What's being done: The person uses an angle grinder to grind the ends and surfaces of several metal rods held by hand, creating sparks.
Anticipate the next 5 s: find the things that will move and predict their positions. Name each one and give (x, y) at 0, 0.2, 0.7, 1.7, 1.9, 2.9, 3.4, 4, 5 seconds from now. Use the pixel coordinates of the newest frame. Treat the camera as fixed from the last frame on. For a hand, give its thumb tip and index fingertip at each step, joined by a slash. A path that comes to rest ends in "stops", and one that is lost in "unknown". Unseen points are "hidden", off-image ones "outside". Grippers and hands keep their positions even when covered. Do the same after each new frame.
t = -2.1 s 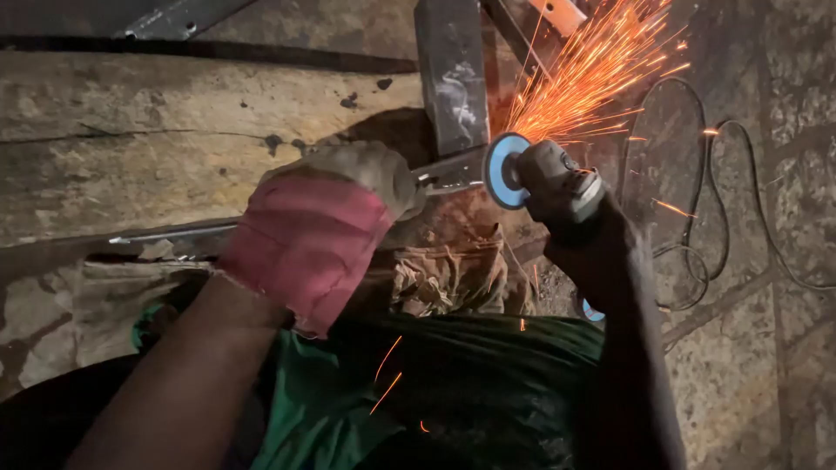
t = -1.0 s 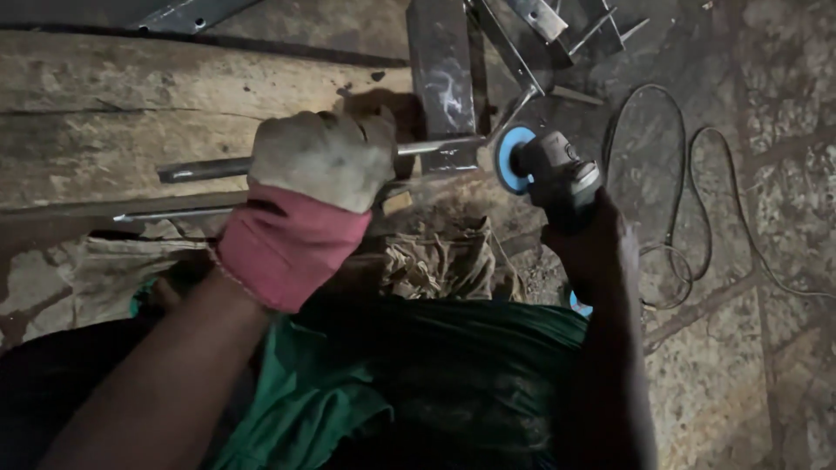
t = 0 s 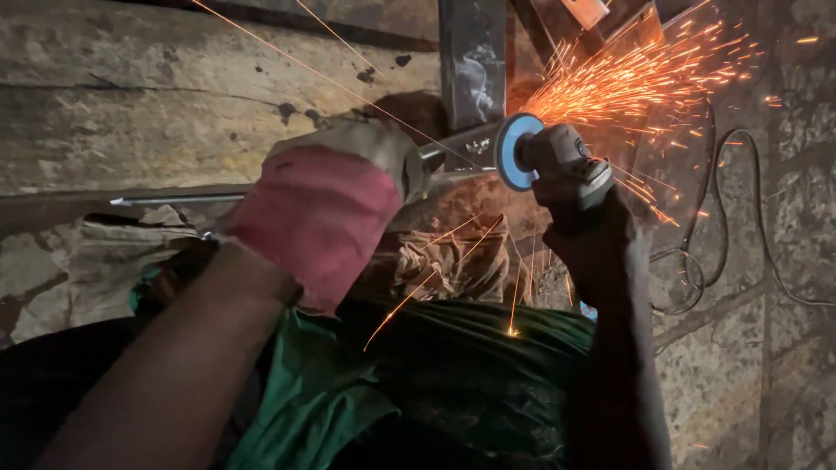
angle grinder with blue disc: (568, 171) (567, 171) (567, 167) (580, 160) (576, 150) (569, 161) (577, 173) (584, 154) (585, 161)
flat metal bar: (385, 167) (384, 170) (391, 160) (332, 159) (339, 170) (355, 159) (379, 156) (339, 169) (369, 156)
left hand: (360, 152)/(297, 154) (347, 146)/(290, 159) (355, 136)/(336, 145) (310, 135)/(278, 142) (325, 149)/(322, 163) (257, 118)/(296, 162) (296, 116)/(322, 115) (283, 165)/(237, 168) (316, 156)/(342, 148)
right hand: (547, 229)/(575, 187) (549, 230)/(578, 186) (548, 224)/(579, 183) (559, 219)/(593, 179) (555, 214)/(590, 170) (550, 222)/(582, 175) (557, 234)/(592, 194) (564, 217)/(599, 174) (562, 221)/(594, 181)

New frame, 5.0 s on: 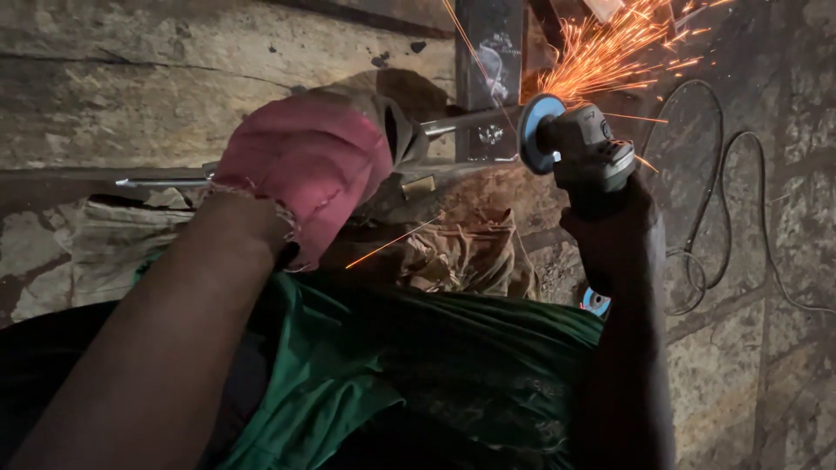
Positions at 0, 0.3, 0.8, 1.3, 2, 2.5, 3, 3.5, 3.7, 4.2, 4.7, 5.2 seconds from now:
angle grinder with blue disc: (592, 155) (590, 155) (595, 149) (590, 137) (577, 145) (584, 129) (574, 143) (565, 134) (565, 135) (584, 134) (579, 132) (573, 130)
flat metal bar: (379, 138) (384, 144) (341, 125) (345, 130) (366, 146) (357, 145) (365, 159) (364, 158) (365, 155) (351, 134) (352, 144) (370, 168)
left hand: (324, 136)/(350, 129) (324, 114)/(345, 118) (284, 137)/(321, 153) (272, 154)/(307, 134) (275, 160)/(273, 169) (304, 138)/(315, 166) (319, 250)/(350, 212) (296, 193)/(322, 197) (289, 177)/(316, 184) (280, 140)/(264, 163) (348, 152)/(332, 158) (296, 232)/(321, 221)
right hand: (566, 215)/(600, 177) (566, 217)/(602, 179) (573, 210)/(608, 167) (567, 201)/(603, 161) (559, 208)/(598, 164) (561, 198)/(599, 155) (554, 204)/(589, 160) (547, 199)/(579, 151) (544, 199)/(582, 153) (562, 198)/(600, 156) (559, 199)/(597, 158) (550, 197)/(588, 145)

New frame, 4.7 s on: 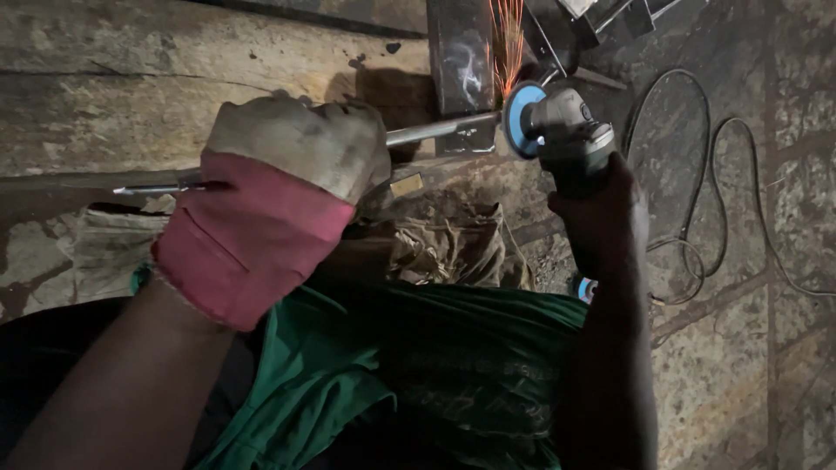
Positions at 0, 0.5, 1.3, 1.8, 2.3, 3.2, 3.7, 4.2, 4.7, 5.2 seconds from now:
angle grinder with blue disc: (572, 136) (565, 133) (561, 131) (571, 120) (568, 125) (552, 127) (571, 122) (564, 127) (564, 119) (558, 121)
flat metal bar: (342, 146) (358, 168) (353, 145) (333, 126) (347, 137) (341, 136) (325, 140) (343, 138) (360, 132) (351, 121)
left hand: (339, 154)/(323, 160) (283, 231)/(309, 221) (258, 148)/(264, 143) (216, 137)/(193, 134) (305, 165)/(291, 202) (287, 160)/(292, 191) (191, 181)/(168, 179) (275, 224)/(264, 209) (254, 144)/(242, 126) (201, 109)/(166, 87)
right hand: (553, 202)/(590, 162) (544, 200)/(581, 148) (541, 192)/(578, 151) (549, 185)/(586, 143) (545, 191)/(577, 146) (538, 189)/(572, 149) (551, 190)/(588, 148) (545, 192)/(579, 144) (541, 186)/(570, 138) (537, 184)/(574, 135)

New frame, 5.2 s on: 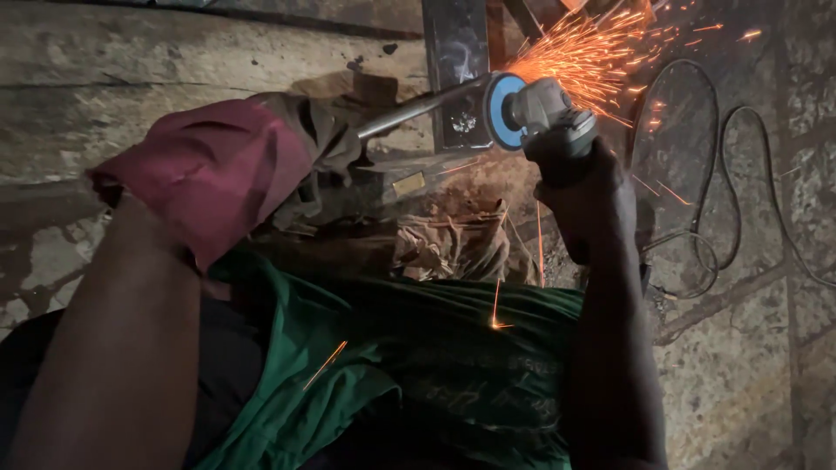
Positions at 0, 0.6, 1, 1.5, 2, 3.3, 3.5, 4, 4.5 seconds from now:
angle grinder with blue disc: (556, 127) (577, 114) (564, 115) (562, 115) (560, 117) (560, 117) (567, 115) (553, 119) (546, 123)
flat metal bar: (346, 138) (325, 121) (337, 121) (340, 133) (332, 137) (318, 130) (315, 112) (323, 137) (332, 146)
left hand: (211, 136)/(180, 119) (217, 137)/(234, 142) (244, 182)/(240, 179) (235, 154)/(204, 158) (240, 194)/(251, 195) (273, 182)/(273, 197) (235, 171)/(228, 172) (233, 178)/(227, 163) (232, 183)/(227, 168)
right hand: (540, 190)/(574, 139) (555, 181)/(594, 134) (547, 180)/(579, 134) (543, 177)/(576, 124) (545, 180)/(582, 147) (542, 183)/(581, 141) (548, 182)/(585, 135) (539, 186)/(569, 136) (533, 187)/(565, 141)

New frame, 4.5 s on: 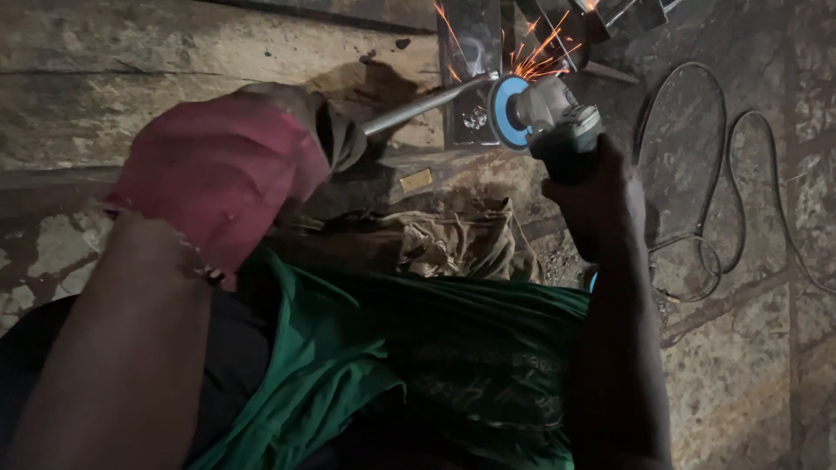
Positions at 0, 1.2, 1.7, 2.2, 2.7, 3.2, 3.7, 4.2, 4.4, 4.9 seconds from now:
angle grinder with blue disc: (562, 125) (573, 122) (572, 123) (565, 126) (578, 129) (578, 140) (570, 139) (569, 139) (565, 140) (578, 135)
flat metal bar: (342, 140) (347, 134) (354, 121) (359, 108) (344, 117) (342, 139) (359, 146) (357, 137) (363, 129) (325, 100)
left hand: (239, 173)/(235, 158) (310, 121)/(303, 117) (278, 171)/(278, 164) (251, 123)/(262, 112) (220, 108)/(270, 95) (301, 143)/(282, 143) (291, 162)/(291, 175) (274, 145)/(287, 170) (250, 124)/(267, 155) (180, 91)/(193, 104)
right hand: (545, 189)/(580, 144) (551, 189)/(583, 138) (551, 186)/(585, 142) (544, 193)/(586, 150) (557, 193)/(600, 155) (555, 201)/(594, 163) (554, 200)/(591, 159) (549, 201)/(588, 162) (548, 203)/(587, 167) (558, 191)/(599, 168)

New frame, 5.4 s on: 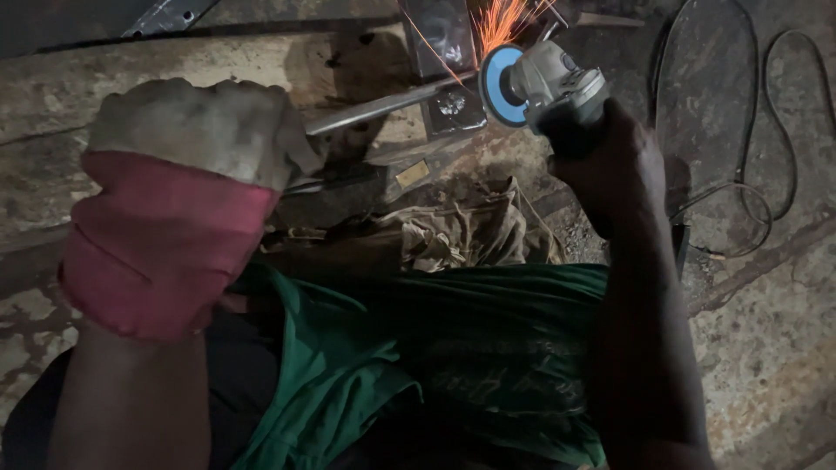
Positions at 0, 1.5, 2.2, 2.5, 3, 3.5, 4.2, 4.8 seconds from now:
flat metal bar: (300, 132) (298, 115) (313, 128) (317, 147) (331, 173) (339, 165) (286, 143) (307, 156)
left hand: (247, 150)/(250, 134) (223, 145)/(214, 106) (236, 194)/(224, 160) (223, 198)/(211, 169) (233, 225)/(227, 208) (227, 211)/(226, 199) (161, 223)/(169, 219) (181, 234)/(190, 229)

